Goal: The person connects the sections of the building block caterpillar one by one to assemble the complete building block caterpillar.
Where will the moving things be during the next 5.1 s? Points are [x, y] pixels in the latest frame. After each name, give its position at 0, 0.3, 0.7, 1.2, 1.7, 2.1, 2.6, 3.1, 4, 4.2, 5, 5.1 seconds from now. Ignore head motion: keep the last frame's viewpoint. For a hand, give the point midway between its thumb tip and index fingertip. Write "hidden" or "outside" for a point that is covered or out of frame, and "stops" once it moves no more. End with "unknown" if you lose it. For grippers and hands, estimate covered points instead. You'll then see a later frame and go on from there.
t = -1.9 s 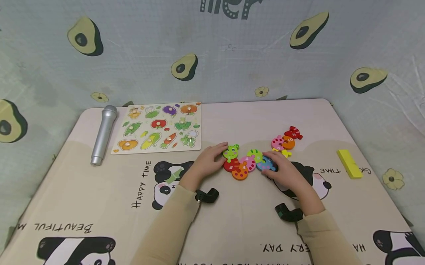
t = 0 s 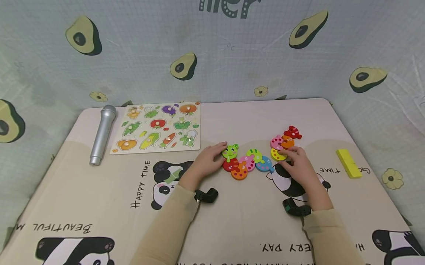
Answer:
yellow caterpillar block: [278, 155] [279, 159] [280, 159] [282, 161] [277, 170] stops
right hand: [277, 158] [278, 161] [276, 158] [275, 160] [269, 169] [267, 171] [268, 170] [268, 166] [293, 133] [291, 132] [286, 136] [286, 136]

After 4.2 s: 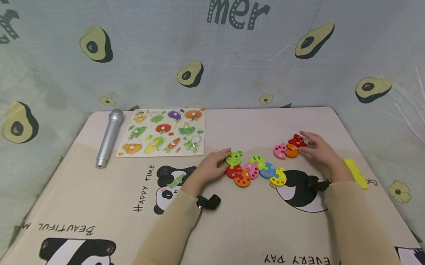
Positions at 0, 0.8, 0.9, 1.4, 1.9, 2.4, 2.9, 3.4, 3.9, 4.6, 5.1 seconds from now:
red caterpillar block: [297, 141] [297, 142] [298, 142] [296, 153] [293, 162] [290, 160] [286, 164] [285, 167] stops
right hand: [295, 140] [290, 144] [291, 143] [289, 152] [285, 158] [285, 158] [282, 163] [280, 165] [280, 169] [275, 152] [271, 150]

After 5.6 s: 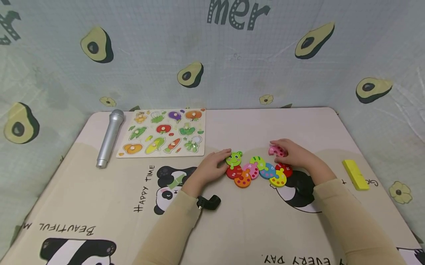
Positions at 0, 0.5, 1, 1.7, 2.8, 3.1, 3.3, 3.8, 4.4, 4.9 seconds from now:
pink caterpillar block: [277, 151] [288, 147] [294, 162] [292, 161] stops
orange caterpillar block: [290, 150] [290, 150] [290, 150] [290, 150] [290, 150] [292, 150] [293, 150] [293, 149] [300, 152] [303, 170]
right hand: [270, 152] [281, 149] [288, 163] [284, 162] [287, 162] [291, 156] [290, 153] [291, 153] [294, 152] [296, 169]

